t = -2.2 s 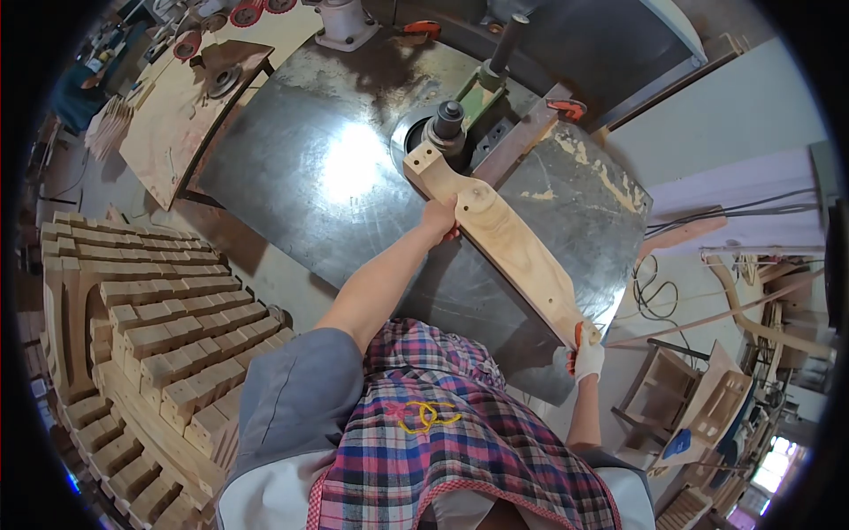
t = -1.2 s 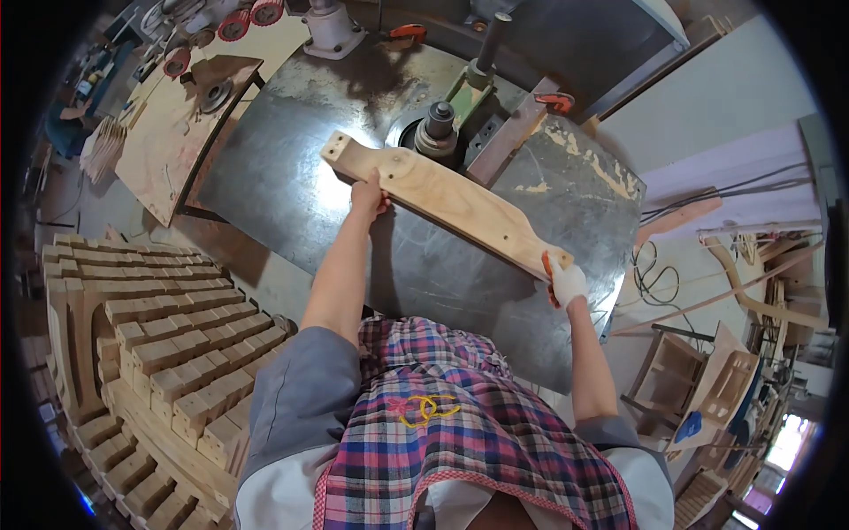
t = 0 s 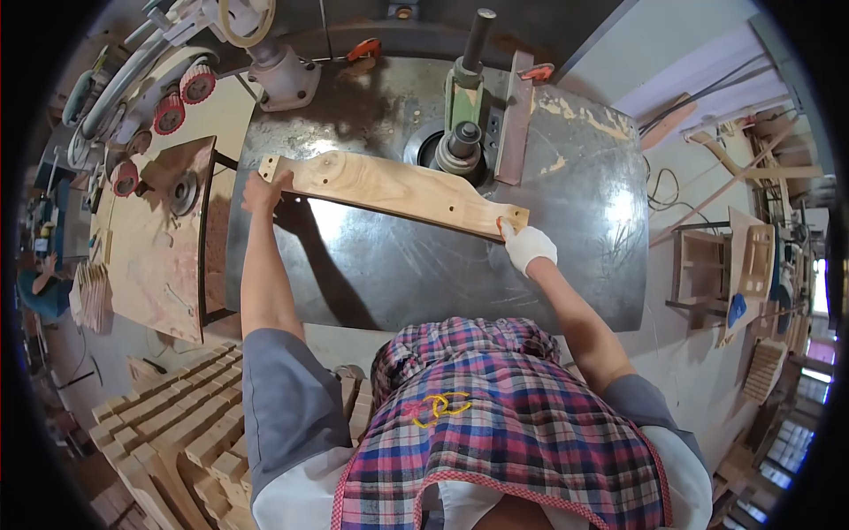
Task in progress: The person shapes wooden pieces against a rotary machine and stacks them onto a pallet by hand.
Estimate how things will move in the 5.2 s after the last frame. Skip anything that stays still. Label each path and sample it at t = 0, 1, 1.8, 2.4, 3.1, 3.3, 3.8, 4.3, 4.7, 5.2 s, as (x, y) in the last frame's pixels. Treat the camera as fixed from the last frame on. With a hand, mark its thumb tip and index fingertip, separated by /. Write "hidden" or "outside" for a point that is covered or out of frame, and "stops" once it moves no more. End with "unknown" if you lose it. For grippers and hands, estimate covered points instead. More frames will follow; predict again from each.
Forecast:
shaped wooden piece with drilled holes: (395, 189) (349, 238) (480, 396) (541, 513) (594, 529) (606, 524) outside outside outside outside
left hand: (288, 174)/(263, 180) (252, 295)/(238, 310) (378, 394)/(371, 397) (479, 425)/(465, 416) (570, 493)/(554, 488) (594, 484)/(579, 482) (599, 491)/(584, 489) (552, 524)/(541, 515) (508, 519)/(503, 508) (537, 484)/(539, 484)
right hand: (504, 222)/(522, 248) (447, 196)/(476, 205) (570, 304)/(591, 306) (577, 293)/(586, 293) (558, 434)/(564, 418) (564, 455)/(565, 438) (528, 494)/(518, 482) (510, 523)/outside (502, 508)/(480, 520) (489, 507)/(471, 513)

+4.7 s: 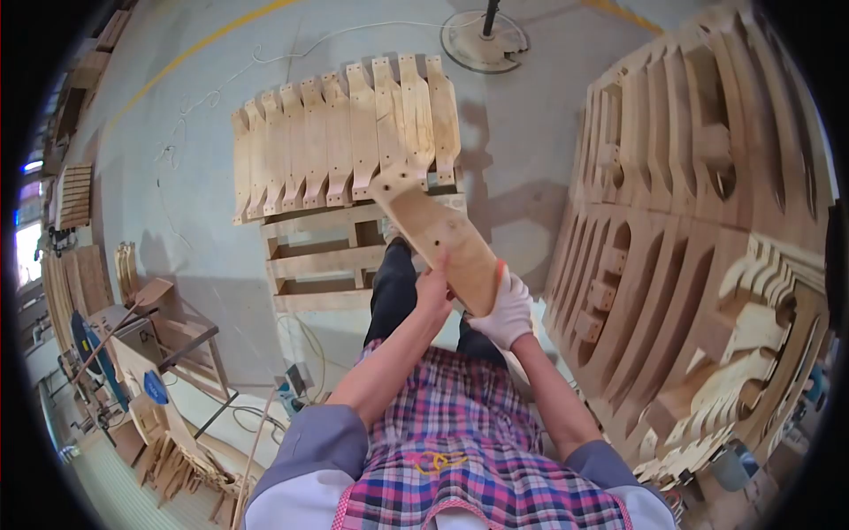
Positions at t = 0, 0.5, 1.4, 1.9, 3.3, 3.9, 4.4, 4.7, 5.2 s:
shaped wooden piece with drilled holes: (454, 252) (439, 110) (431, 101) (429, 81) (635, 289) (635, 289) hidden hidden hidden
shaped wooden piece with drilled holes: (749, 329) (749, 329) (749, 329) (749, 329) (749, 329) (710, 359) (712, 380) (685, 411) (620, 495)
left hand: (444, 251)/(450, 257) (371, 247)/(364, 237) (357, 218)/(357, 213) (368, 238)/(365, 233) (688, 426)/(701, 426) (690, 390)/(683, 380) (709, 382)/(704, 368) (721, 405)/(707, 404) outside/(645, 518)
right hand: (467, 319)/(506, 263) (443, 145)/(475, 126) (438, 125)/(455, 108) (429, 184)/(446, 169) (566, 412)/(558, 410) (649, 450)/(641, 434) (676, 461)/(669, 448) (651, 511)/(638, 498) outside

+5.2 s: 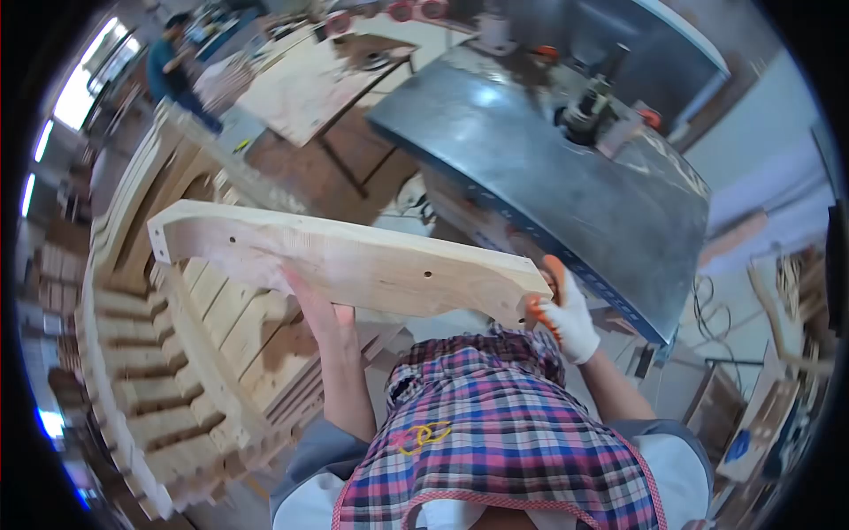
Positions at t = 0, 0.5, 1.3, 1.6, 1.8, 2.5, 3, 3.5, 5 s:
shaped wooden piece with drilled holes: (352, 265) (576, 229) (630, 225) (644, 209) (654, 198) (650, 183) (644, 179) (642, 181) (569, 125)
left hand: (286, 264)/(306, 244) (502, 199)/(506, 204) (576, 210)/(569, 232) (599, 198)/(595, 219) (612, 182)/(608, 202) (608, 166)/(609, 186) (601, 160)/(602, 182) (601, 157)/(597, 177) (520, 99)/(515, 118)
right hand: (531, 300)/(539, 267) (662, 265)/(657, 271) (691, 251)/(689, 272) (702, 230)/(700, 249) (706, 217)/(705, 236) (709, 216)/(705, 235) (705, 218)/(702, 235) (703, 230)/(698, 248) (632, 183)/(640, 207)

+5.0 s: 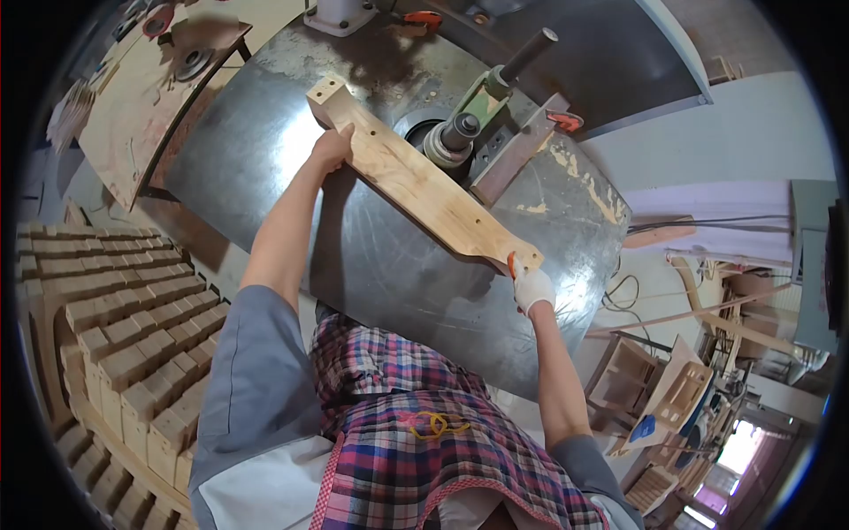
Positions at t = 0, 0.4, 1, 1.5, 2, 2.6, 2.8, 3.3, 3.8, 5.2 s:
shaped wooden piece with drilled holes: (418, 185) (375, 151) (317, 127) (240, 185) (242, 273) (550, 367) (503, 329) (495, 297) (523, 258) (484, 241)
left hand: (351, 126)/(345, 156) (310, 95)/(303, 124) (254, 88)/(251, 113) (171, 177)/(183, 190) (144, 265)/(171, 234) (592, 374)/(576, 347) (572, 363)/(558, 346) (435, 281)/(438, 304) (462, 230)/(465, 253) (425, 185)/(427, 208)
right hand: (512, 262)/(521, 282) (474, 216)/(485, 246) (415, 169)/(441, 201) (325, 189)/(363, 208) (386, 322)/(415, 327) (621, 407)/(654, 386) (600, 367)/(603, 362) (572, 340)/(573, 339) (595, 305)/(591, 312) (551, 328)/(544, 340)

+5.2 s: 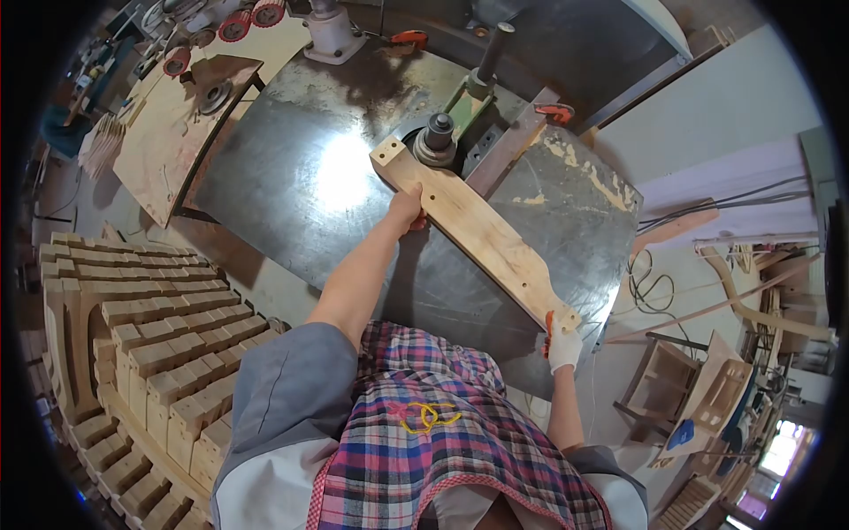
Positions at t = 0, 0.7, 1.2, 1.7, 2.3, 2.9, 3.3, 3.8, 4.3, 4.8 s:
shaped wooden piece with drilled holes: (478, 232) (396, 218) (369, 175) (357, 155) (320, 172) (333, 289) (355, 317) (311, 422) (353, 516) outside
left hand: (417, 186)/(422, 207) (301, 183)/(264, 173) (291, 134)/(272, 128) (279, 125)/(262, 120) (228, 184)/(209, 190) (249, 339)/(238, 351) (309, 327)/(314, 322) (300, 464)/(292, 445) outside outside
right hand: (555, 317)/(551, 331) (493, 279)/(501, 299) (452, 246)/(467, 273) (437, 217)/(453, 247) (412, 179)/(436, 205) (440, 268)/(455, 263) (476, 320)/(492, 329) (447, 392)/(452, 391) (380, 443)/(384, 439) (387, 515)/(394, 506)

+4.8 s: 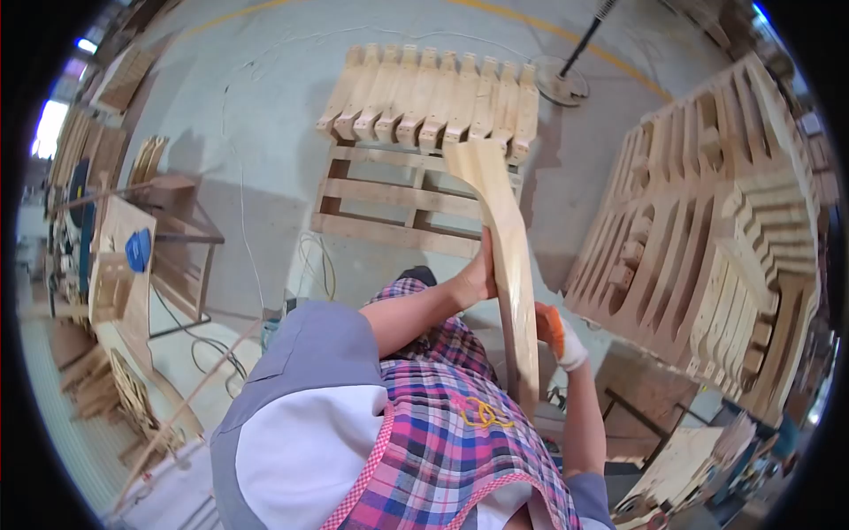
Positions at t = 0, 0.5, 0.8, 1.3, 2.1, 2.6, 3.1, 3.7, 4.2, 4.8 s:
shaped wooden piece with drilled holes: (513, 265) (399, 168) (349, 116) (282, 118) (303, 84) (334, 72) (340, 78) (340, 78) (340, 79) (357, 65)
left hand: (481, 223)/(523, 241) (350, 150)/(390, 158) (286, 165)/(309, 173) (240, 118)/(231, 114) (295, 102)/(289, 117) (328, 82)/(323, 94) (332, 85)/(328, 97) (335, 89)/(330, 97) (336, 91)/(329, 100) (339, 76)/(337, 70)
right hand: (546, 311)/(531, 307) (416, 163)/(395, 199) (345, 79)/(346, 104) (276, 110)/(303, 103) (300, 101)/(311, 92) (312, 106)/(325, 111) (309, 101)/(317, 110) (311, 101)/(317, 111) (313, 101)/(319, 111) (320, 99)/(321, 109)

